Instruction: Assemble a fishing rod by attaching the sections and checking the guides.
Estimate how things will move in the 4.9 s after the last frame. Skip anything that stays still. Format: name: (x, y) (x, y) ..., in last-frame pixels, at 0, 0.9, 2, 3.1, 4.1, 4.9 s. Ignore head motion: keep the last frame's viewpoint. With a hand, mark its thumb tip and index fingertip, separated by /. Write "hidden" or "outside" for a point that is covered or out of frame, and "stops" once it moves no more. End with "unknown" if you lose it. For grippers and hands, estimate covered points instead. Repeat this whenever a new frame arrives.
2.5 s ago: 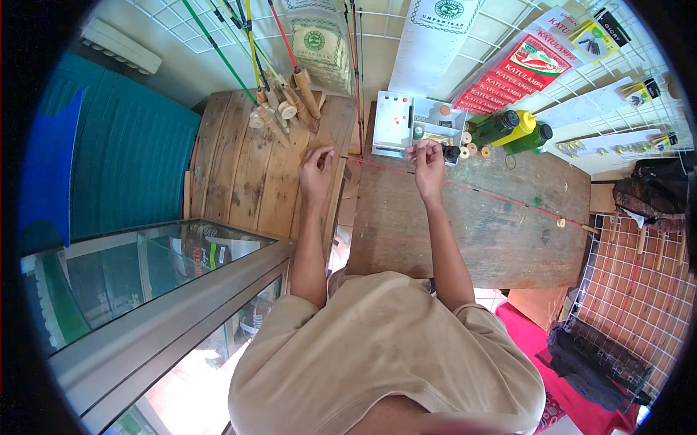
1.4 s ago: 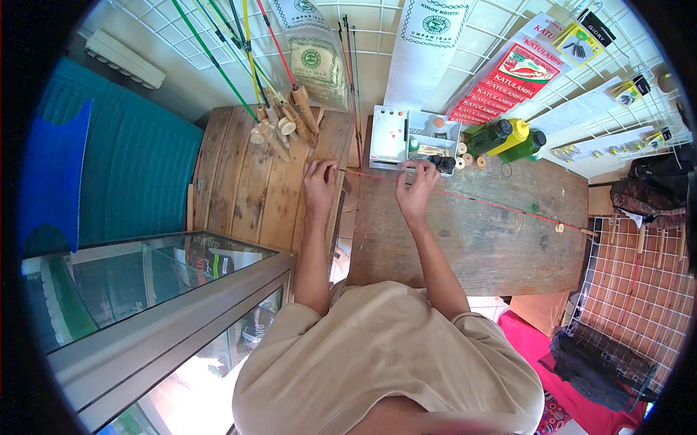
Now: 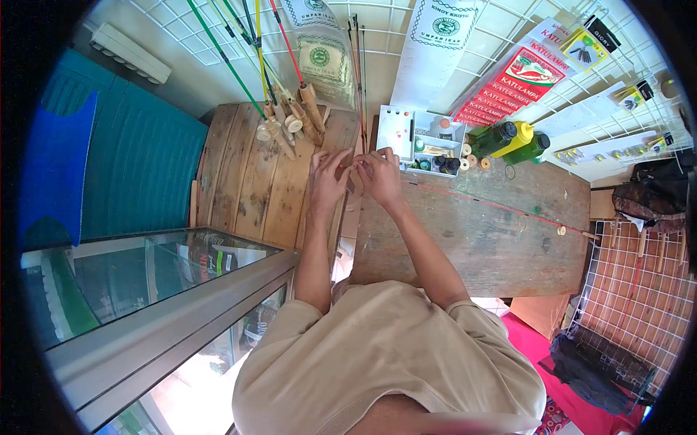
left hand: (348, 167)/(347, 149) (341, 164)/(342, 155) (350, 164)/(347, 147) (351, 167)/(354, 142) (341, 166)/(342, 160) (333, 173)/(336, 167)
right hand: (357, 166)/(357, 160) (372, 165)/(372, 160) (366, 162)/(365, 158) (370, 157)/(370, 153) (357, 168)/(357, 164) (359, 169)/(359, 164)

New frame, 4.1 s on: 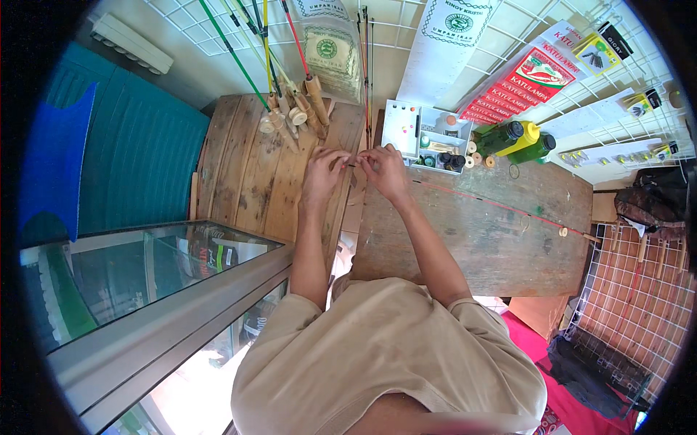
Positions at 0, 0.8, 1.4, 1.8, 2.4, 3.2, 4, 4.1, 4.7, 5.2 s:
left hand: (345, 160)/(347, 154) (337, 166)/(340, 160) (340, 166)/(343, 159) (340, 165)/(342, 160) (341, 165)/(343, 161) (341, 166)/(346, 160) (344, 163)/(347, 156) (345, 162)/(347, 154) (369, 169)/(367, 152) (398, 175)/(400, 168)
right hand: (362, 162)/(362, 158) (364, 164)/(364, 159) (361, 166)/(362, 162) (357, 169)/(358, 163) (360, 169)/(358, 163) (361, 172)/(359, 165) (359, 173)/(360, 167) (362, 174)/(363, 166) (390, 173)/(393, 167) (413, 178)/(413, 172)

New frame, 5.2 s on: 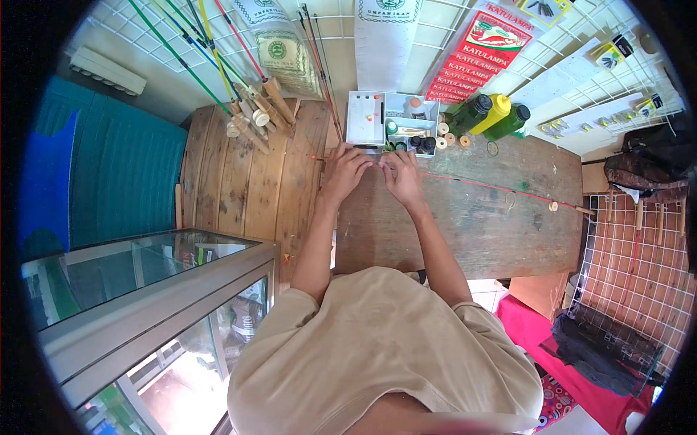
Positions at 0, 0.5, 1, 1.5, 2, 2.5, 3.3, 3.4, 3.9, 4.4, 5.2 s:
left hand: (370, 165)/(371, 158) (380, 168)/(379, 163) (383, 168)/(384, 163) (370, 167)/(369, 162) (371, 165)/(374, 160) (370, 166)/(371, 161) (334, 160)/(336, 155) (336, 161)/(337, 155) (334, 164)/(338, 156) (325, 158)/(323, 144) (327, 160)/(325, 152)
right hand: (385, 166)/(384, 160) (393, 169)/(394, 164) (390, 172)/(390, 159) (396, 165)/(394, 163) (383, 167)/(382, 149) (389, 164)/(386, 160) (385, 167)/(383, 159) (379, 170)/(376, 156) (348, 167)/(345, 153) (352, 163)/(353, 159) (354, 161)/(355, 158)

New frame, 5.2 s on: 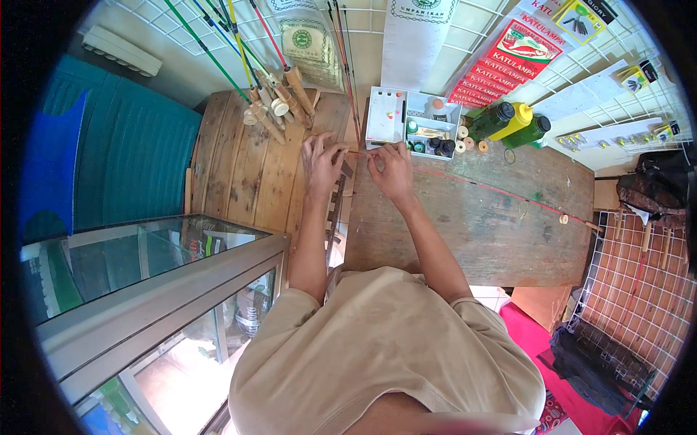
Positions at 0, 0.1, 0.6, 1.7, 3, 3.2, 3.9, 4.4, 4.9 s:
left hand: (344, 154)/(343, 146) (342, 154)/(342, 147) (338, 153)/(337, 146) (379, 158)/(378, 154) (400, 166)/(401, 157) (401, 165)/(402, 156) (398, 165)/(400, 159) (395, 166)/(395, 161) (394, 167)/(395, 162)
right hand: (371, 158)/(373, 155) (371, 158)/(373, 155) (378, 159)/(379, 156) (405, 162)/(405, 159) (410, 165)/(410, 163) (408, 165)/(407, 163) (408, 166)/(407, 163) stops

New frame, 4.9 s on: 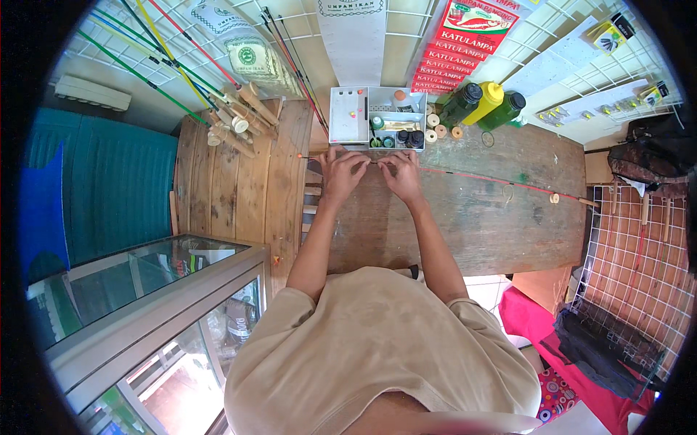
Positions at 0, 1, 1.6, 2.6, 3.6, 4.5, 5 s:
right hand: (382, 167)/(382, 162) (383, 167)/(380, 161) (383, 167)/(381, 162) (383, 167)/(380, 160) (381, 164)/(378, 160) (398, 149)/(398, 150) (391, 152)/(391, 152)

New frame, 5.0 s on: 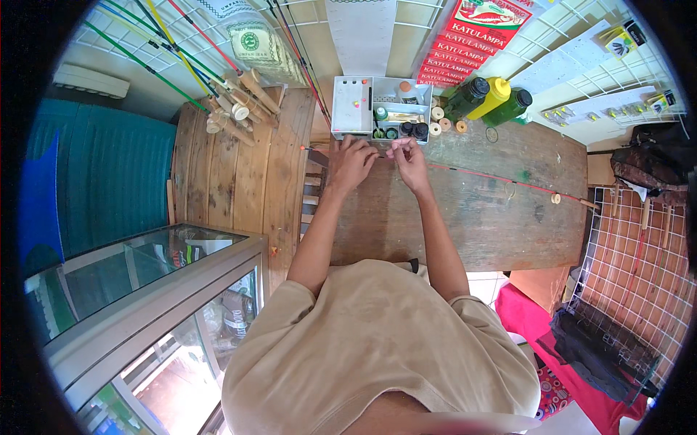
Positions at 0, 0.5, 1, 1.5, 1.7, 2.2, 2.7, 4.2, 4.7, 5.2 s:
left hand: (376, 157)/(373, 153) (365, 155)/(363, 153) (360, 151)/(358, 150) (373, 154)/(373, 145) (375, 156)/(373, 152) stops
right hand: (393, 144)/(393, 144) (395, 145)/(395, 144) (397, 144)/(396, 143) (399, 144)/(399, 143) (399, 144)/(399, 144) (403, 146)/(402, 144) (404, 145)/(404, 146) (391, 155)/(388, 154) (391, 155)/(389, 150) (389, 160)/(385, 157)

